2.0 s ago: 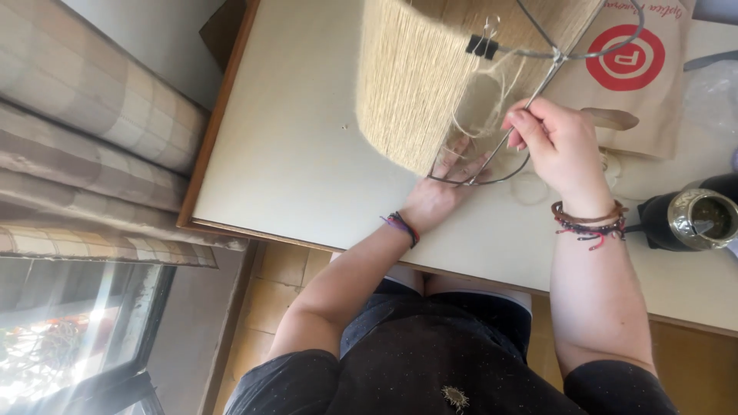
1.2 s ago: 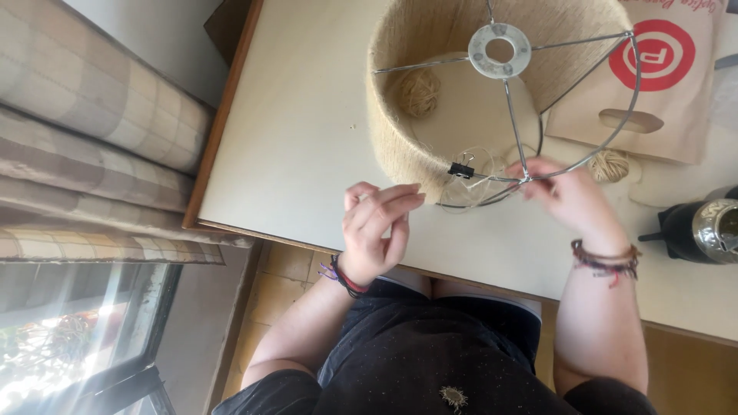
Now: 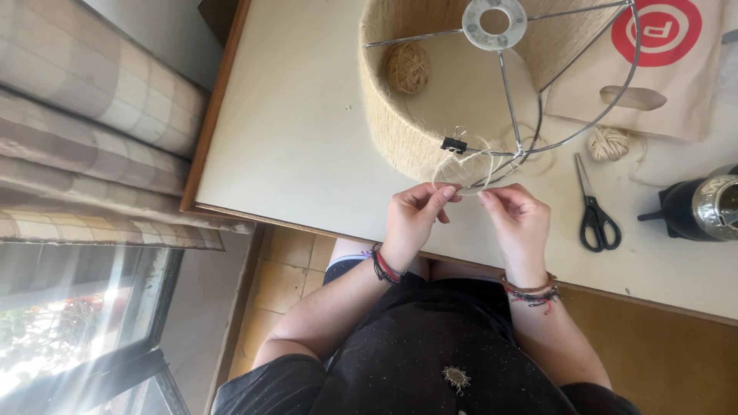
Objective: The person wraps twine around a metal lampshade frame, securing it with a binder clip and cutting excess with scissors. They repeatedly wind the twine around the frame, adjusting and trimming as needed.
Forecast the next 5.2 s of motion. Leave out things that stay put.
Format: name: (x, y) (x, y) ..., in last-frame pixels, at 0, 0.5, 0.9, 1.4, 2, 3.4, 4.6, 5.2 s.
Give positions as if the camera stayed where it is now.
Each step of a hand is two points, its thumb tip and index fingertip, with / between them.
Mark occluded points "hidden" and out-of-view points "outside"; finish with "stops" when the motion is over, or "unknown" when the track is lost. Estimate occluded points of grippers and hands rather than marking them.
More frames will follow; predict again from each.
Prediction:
large ball of twine: (407, 68) (407, 68) (407, 68) (407, 68) (407, 68) (407, 68) (537, 44) (448, 222)
left hand: (453, 188)/(456, 190) (439, 202)/(420, 186) (471, 253)/(476, 256) (273, 197)/(212, 143) (338, 147)/(314, 120) (303, 191)/(259, 126) (551, 113)/(522, 10) (429, 221)/(486, 196)
right hand: (480, 190)/(482, 191) (560, 207)/(564, 210) (511, 250)/(514, 238) (543, 177)/(544, 166) (482, 166)/(478, 156) (505, 117)/(503, 105) (526, 149)/(516, 123) (522, 268)/(512, 265)

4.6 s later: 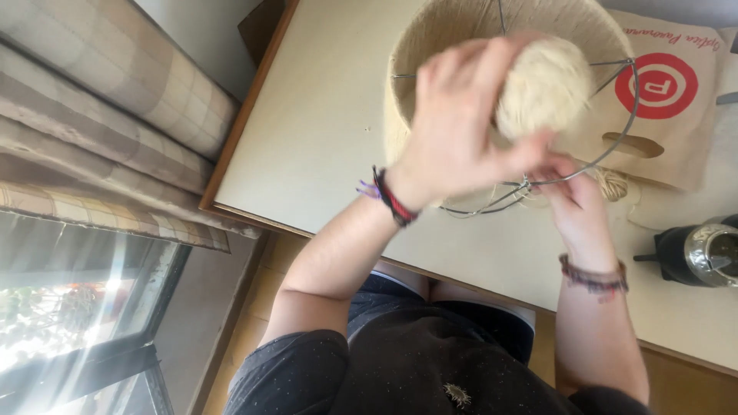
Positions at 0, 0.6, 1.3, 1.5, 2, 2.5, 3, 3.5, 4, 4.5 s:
large ball of twine: (542, 88) (450, 241) (461, 275) (466, 270) (469, 312) (480, 300) (434, 261) (437, 264) (457, 218) (505, 223)
left hand: (551, 147)/(531, 59) (434, 238)/(488, 220) (465, 291)/(466, 258) (468, 285)/(462, 256) (463, 304)/(509, 278) (471, 287)/(502, 278) (448, 262)/(442, 249) (438, 265)/(448, 226) (448, 238)/(440, 194) (409, 165)/(397, 161)
right hand: (528, 180)/(520, 156) (517, 293)/(508, 290) (557, 219)/(517, 206) (578, 198)/(561, 205) (540, 305)/(545, 327) (509, 246)/(502, 234) (568, 239)/(572, 237) (496, 186)/(485, 194) (454, 233)/(471, 185) (496, 229)/(517, 197)

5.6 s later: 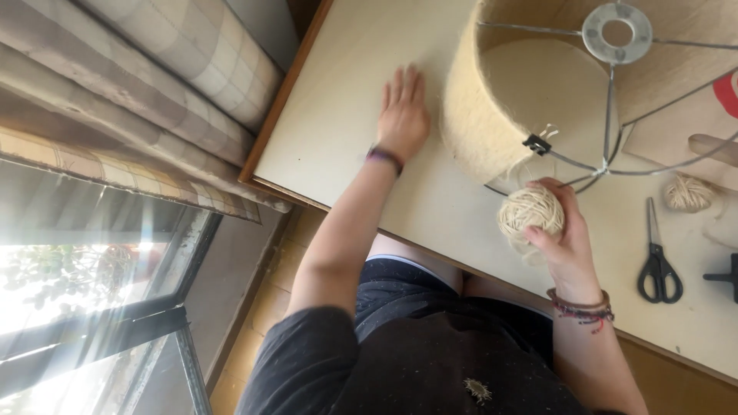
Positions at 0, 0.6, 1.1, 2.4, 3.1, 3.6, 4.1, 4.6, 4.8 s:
large ball of twine: (530, 218) (549, 234) (555, 262) (536, 229) (542, 233) (555, 242) (666, 252) (602, 260) (589, 275)
left hand: (425, 114)/(422, 80) (363, 232)/(327, 213) (564, 314)/(576, 223) (528, 229)/(525, 197) (514, 211)/(510, 223) (498, 208)/(484, 212) (371, 139)/(358, 147) (504, 234)/(511, 230) (419, 178)/(422, 203)
right hand: (518, 230)/(532, 187) (531, 250)/(570, 203) (563, 274)/(576, 238) (578, 254)/(580, 248) (578, 251)/(585, 243) (581, 260)/(589, 260) (672, 284)/(684, 268) (615, 271)/(620, 263) (605, 280)/(598, 267)

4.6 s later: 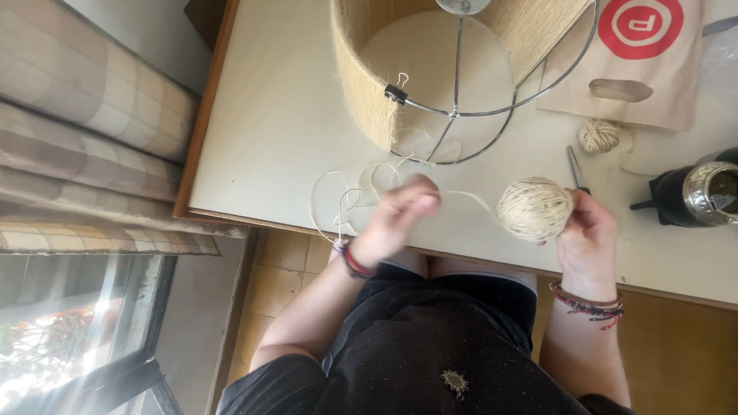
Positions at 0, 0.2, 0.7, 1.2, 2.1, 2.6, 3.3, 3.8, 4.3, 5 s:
large ball of twine: (535, 209) (527, 226) (552, 209) (483, 252) (466, 206) (542, 204) (509, 211) (582, 187) (566, 161) (537, 152)
black binder clip: (395, 93) (395, 93) (395, 93) (395, 93) (395, 93) (395, 93) (395, 93) (395, 93) (395, 93) (411, 96)
left hand: (435, 204)/(442, 199) (343, 168)/(353, 192) (325, 159)/(310, 163) (485, 234)/(492, 199) (462, 199)/(435, 210) (401, 192)/(384, 210) (484, 260)/(480, 191) (298, 162)/(316, 165) (364, 165)/(353, 148) (379, 144)/(387, 147)
right hand: (548, 216)/(551, 207) (540, 226)/(534, 216) (567, 212)/(571, 202) (506, 246)/(507, 237) (497, 218)/(499, 208) (565, 222)/(569, 204) (534, 218)/(548, 217) (597, 204)/(613, 201) (590, 178)/(594, 167) (400, 101)/(416, 67)

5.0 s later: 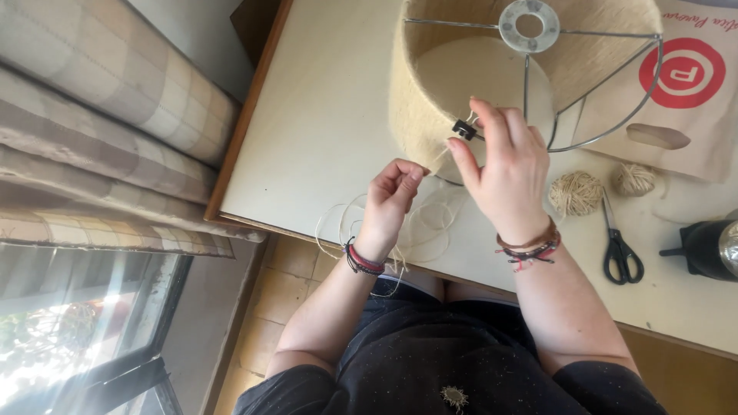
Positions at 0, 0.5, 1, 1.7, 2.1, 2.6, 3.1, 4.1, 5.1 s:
twine-wrapped metal lampshade frame: (513, 71) (513, 71) (513, 71) (508, 83) (535, 106) (526, 109) (529, 110) (548, 115) (554, 103)
black binder clip: (465, 129) (577, 169) (532, 209) hidden hidden hidden hidden hidden (544, 213)
left hand: (419, 168)/(426, 172) (444, 180)/(449, 183) (437, 186)/(444, 189) (449, 195)/(453, 191) (463, 215)/(458, 234) (450, 211)/(441, 223) (537, 136)/(523, 105) (601, 107)/(566, 134) (478, 230)/(482, 227)
right hand: (454, 134)/(473, 102) (587, 170)/(590, 163) (528, 208)/(548, 197) (524, 153)/(506, 174) (499, 194)/(493, 190) (484, 225)/(467, 225) (489, 231)/(471, 227) (589, 179)/(563, 187) (659, 124)/(624, 134)

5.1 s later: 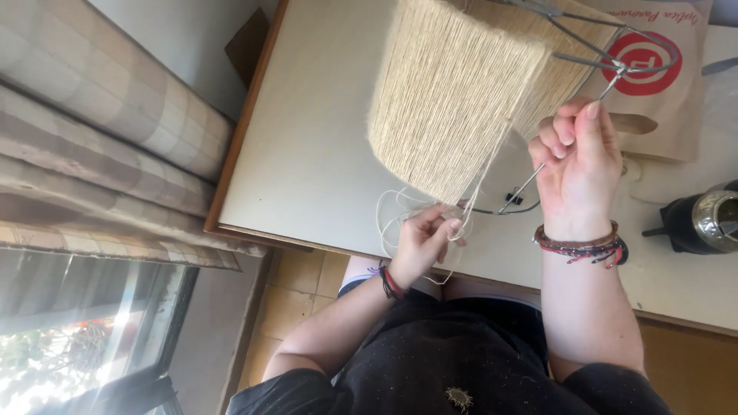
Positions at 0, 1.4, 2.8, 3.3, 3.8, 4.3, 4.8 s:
twine-wrapped metal lampshade frame: (502, 92) (481, 84) (474, 79) (490, 82) (494, 92) (481, 94) (482, 94)
left hand: (455, 219)/(461, 218) (448, 192)/(456, 206) (445, 190)/(452, 206) (457, 194)/(465, 199) (446, 204)/(450, 216) (429, 237)/(428, 224) (504, 97)/(474, 125)
right hand: (594, 102)/(568, 114) (575, 146)/(608, 103) (586, 205)/(594, 224) (493, 186)/(513, 163) (469, 204)/(464, 202) (480, 207)/(456, 190) (513, 152)/(498, 118)

